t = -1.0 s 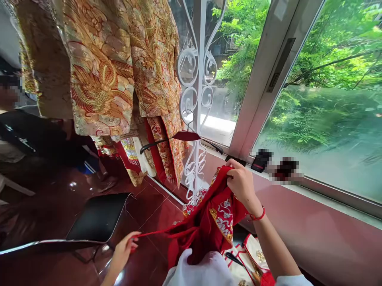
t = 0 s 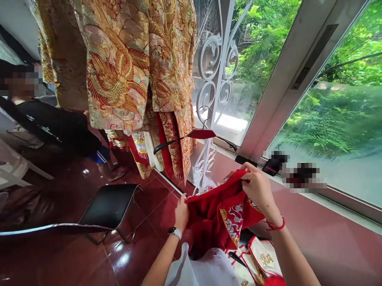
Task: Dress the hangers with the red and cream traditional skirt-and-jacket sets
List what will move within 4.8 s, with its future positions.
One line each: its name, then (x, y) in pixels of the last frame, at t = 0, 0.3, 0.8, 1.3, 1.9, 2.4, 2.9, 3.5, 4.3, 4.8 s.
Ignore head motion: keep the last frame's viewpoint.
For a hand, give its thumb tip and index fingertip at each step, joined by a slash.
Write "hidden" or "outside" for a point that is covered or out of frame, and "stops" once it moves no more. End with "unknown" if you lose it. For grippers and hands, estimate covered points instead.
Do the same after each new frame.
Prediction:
red embroidered skirt: (218, 214) (206, 205) (190, 193) (193, 177) (202, 187) (200, 199) (210, 192) (215, 186) (197, 178) (201, 177)
left hand: (186, 206)/(190, 195) (156, 187)/(164, 186) (140, 163)/(152, 160) (154, 139)/(162, 133) (171, 144)/(179, 138) (177, 146)/(182, 141) (178, 144)/(183, 138) (180, 146)/(186, 140) (179, 149)/(175, 141) (189, 161)/(183, 150)
right hand: (247, 183)/(240, 187) (245, 177)/(240, 180) (230, 159)/(222, 138) (239, 158)/(226, 139) (240, 164)/(235, 140) (241, 195)/(237, 187) (250, 157)/(245, 158) (247, 131)/(245, 127) (225, 160)/(225, 140) (222, 165)/(225, 143)

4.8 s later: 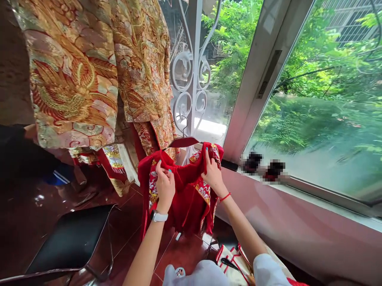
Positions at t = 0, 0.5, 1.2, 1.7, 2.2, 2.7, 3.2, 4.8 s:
left hand: (171, 174)/(163, 163) (179, 193)/(181, 190) (166, 224)/(171, 223) (181, 218)/(180, 215) (181, 227)/(178, 219) (179, 231)/(180, 225) (173, 229)/(177, 225) (151, 155)/(149, 156)
right hand: (205, 173)/(206, 151) (210, 181)/(208, 170) (177, 206)/(176, 197) (180, 213)/(181, 212) (180, 218)/(183, 216) (183, 224)/(184, 218) (184, 192)/(190, 190) (222, 156)/(212, 144)

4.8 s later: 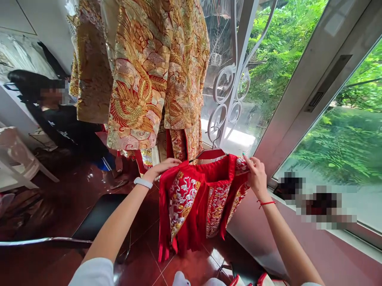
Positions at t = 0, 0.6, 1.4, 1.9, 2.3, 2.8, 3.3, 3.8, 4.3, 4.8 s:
red embroidered skirt: (200, 199) (194, 204) (200, 202) (202, 200) (202, 201) (203, 196) (202, 195) (205, 198) (204, 202) (203, 199)
left hand: (181, 159)/(178, 159) (164, 167)/(165, 164) (155, 188)/(163, 167) (163, 176)/(171, 161) (170, 178)/(177, 164) (205, 201)/(204, 191) (196, 200)/(198, 194) (205, 205)/(206, 201) (206, 209)/(205, 201) (209, 193)/(203, 187)
right hand: (252, 171)/(242, 156) (246, 179)/(239, 162) (251, 176)/(249, 160) (245, 168)/(239, 157) (245, 169)/(238, 155) (214, 190)/(209, 178) (207, 190)/(202, 188) (209, 196)/(207, 185) (204, 198)/(212, 196) (222, 201)/(222, 196)

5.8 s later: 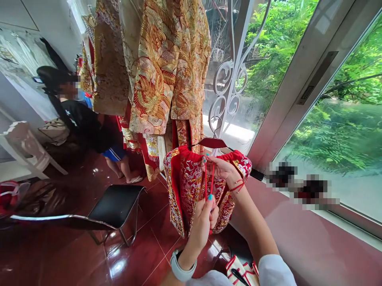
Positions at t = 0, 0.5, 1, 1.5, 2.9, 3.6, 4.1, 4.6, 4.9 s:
red embroidered skirt: (202, 187) (205, 194) (204, 184) (202, 182) (208, 183) (205, 180) (203, 182) (206, 183) (207, 186)
left hand: (215, 195)/(211, 211) (184, 140)/(184, 144) (194, 145)/(195, 145) (189, 156)/(190, 155) (211, 171)/(208, 181) (208, 177)/(206, 182) (210, 172)/(205, 183) (205, 173)/(198, 179) (206, 171)/(202, 182)

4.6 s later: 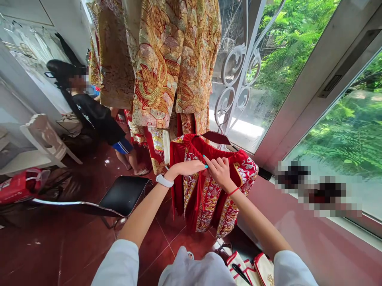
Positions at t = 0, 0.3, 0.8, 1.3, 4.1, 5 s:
left hand: (210, 170)/(202, 176) (211, 168)/(206, 179) (215, 163)/(209, 175) (206, 169)/(206, 173) unknown
right hand: (207, 166)/(202, 159) (209, 163)/(205, 154) (212, 164)/(207, 160) (220, 162)/(216, 164) (221, 166)/(215, 165) (224, 164)/(222, 164)

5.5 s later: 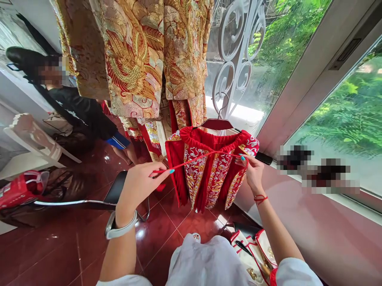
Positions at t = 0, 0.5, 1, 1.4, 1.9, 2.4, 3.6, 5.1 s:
left hand: (169, 169)/(167, 174) (157, 165)/(156, 171) (208, 154)/(207, 150) (207, 146)/(202, 155) (205, 150)/(209, 146) (212, 147)/(218, 143) (204, 144)/(203, 147) (179, 138)/(178, 139)
right hand: (241, 158)/(240, 156) (253, 155)/(252, 155) (226, 154)/(225, 154) (231, 148)/(230, 153) (236, 150)/(232, 150) (212, 148)/(211, 151) (230, 139)/(227, 146) (253, 147)/(245, 140)

